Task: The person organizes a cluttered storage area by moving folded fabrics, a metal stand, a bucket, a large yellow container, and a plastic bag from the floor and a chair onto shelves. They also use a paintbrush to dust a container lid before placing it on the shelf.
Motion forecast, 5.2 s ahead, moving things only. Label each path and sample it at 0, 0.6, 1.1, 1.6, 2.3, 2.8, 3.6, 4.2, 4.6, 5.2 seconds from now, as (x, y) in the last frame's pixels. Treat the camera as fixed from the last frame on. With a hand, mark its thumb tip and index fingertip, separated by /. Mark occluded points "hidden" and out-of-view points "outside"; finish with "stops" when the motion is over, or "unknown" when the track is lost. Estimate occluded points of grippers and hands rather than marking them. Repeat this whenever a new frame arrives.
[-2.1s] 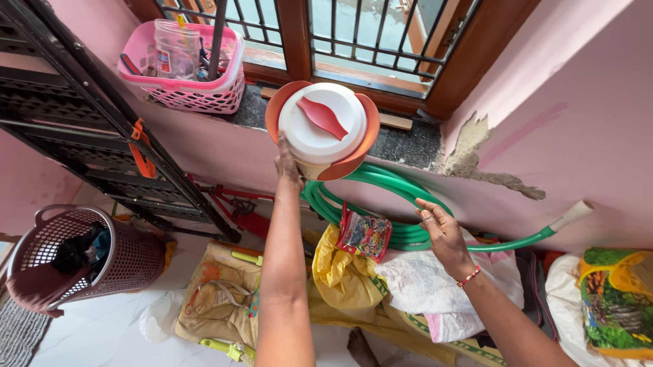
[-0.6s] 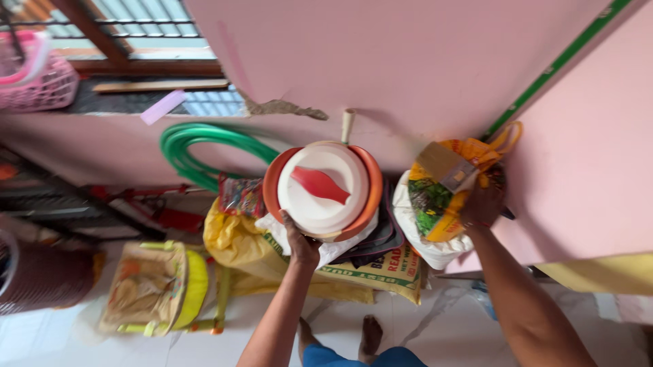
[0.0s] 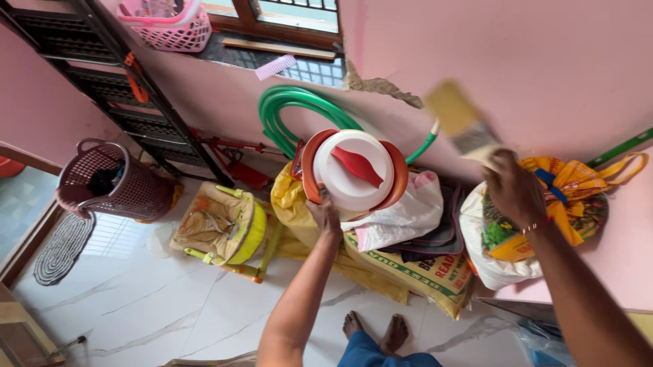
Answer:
orange casserole container with white lid: (353, 174) (297, 165) (300, 163) (302, 176) (311, 175) (312, 169) (323, 170) (337, 190) (335, 186) (313, 172)
wide paintbrush: (471, 138) (354, 173) (309, 183) (218, 101) (260, 153) (359, 192) (409, 130) (341, 147) (378, 140) (396, 127)
left hand: (320, 186)/(315, 191) (289, 174)/(264, 200) (290, 172)/(264, 193) (268, 185)/(265, 184) (292, 174)/(284, 193) (288, 175)/(278, 182) (300, 176)/(287, 178) (312, 180)/(295, 175) (306, 177)/(285, 173) (263, 182)/(293, 174)
right hand: (483, 167)/(494, 156) (383, 167)/(383, 160) (352, 160)/(358, 149) (298, 129)/(294, 101) (321, 177)/(315, 159) (401, 191)/(405, 183) (422, 154)/(423, 148) (394, 151)/(390, 143) (413, 140)/(412, 135) (432, 151)/(429, 136)

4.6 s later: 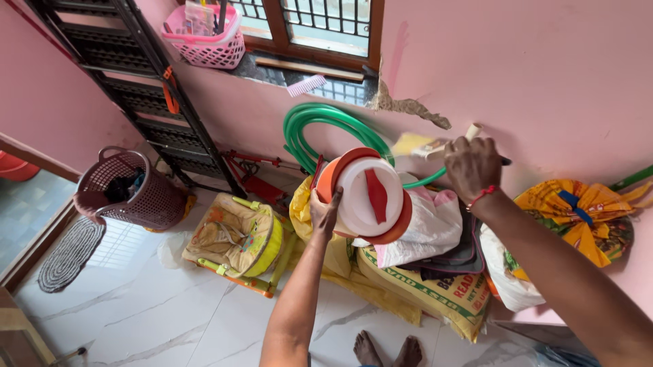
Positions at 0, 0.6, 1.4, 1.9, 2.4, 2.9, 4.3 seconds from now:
orange casserole container with white lid: (365, 196) (343, 182) (342, 172) (334, 185) (334, 215) (368, 215) (351, 185)
wide paintbrush: (428, 148) (439, 138) (398, 181) (402, 191) (447, 144) (471, 180) (408, 219)
left hand: (340, 186)/(316, 183) (296, 190)/(323, 184) (317, 190)/(341, 185) (327, 199)/(356, 200) (316, 189)/(329, 181) (346, 200)/(335, 172) (330, 177)/(305, 196)
right hand: (451, 152)/(449, 148) (466, 164)/(462, 150) (437, 208)/(425, 194) (435, 217)/(429, 198) (482, 160)/(481, 150) (479, 171)/(477, 173) (440, 223)/(432, 213)

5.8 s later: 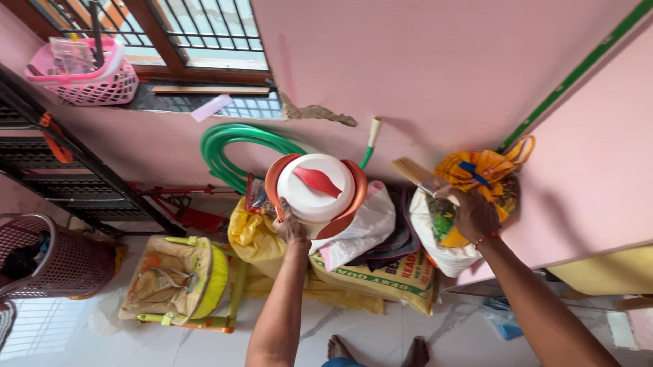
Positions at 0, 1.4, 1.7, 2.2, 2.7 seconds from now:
orange casserole container with white lid: (316, 194) (400, 268) (452, 297) outside outside
wide paintbrush: (431, 183) (478, 182) stops
left hand: (282, 198)/(283, 212) (359, 299)/(363, 280) (406, 333)/(405, 304) outside/(582, 347) outside
right hand: (457, 209)/(451, 193) (477, 237)/(493, 213) (540, 278)/(519, 254) outside outside

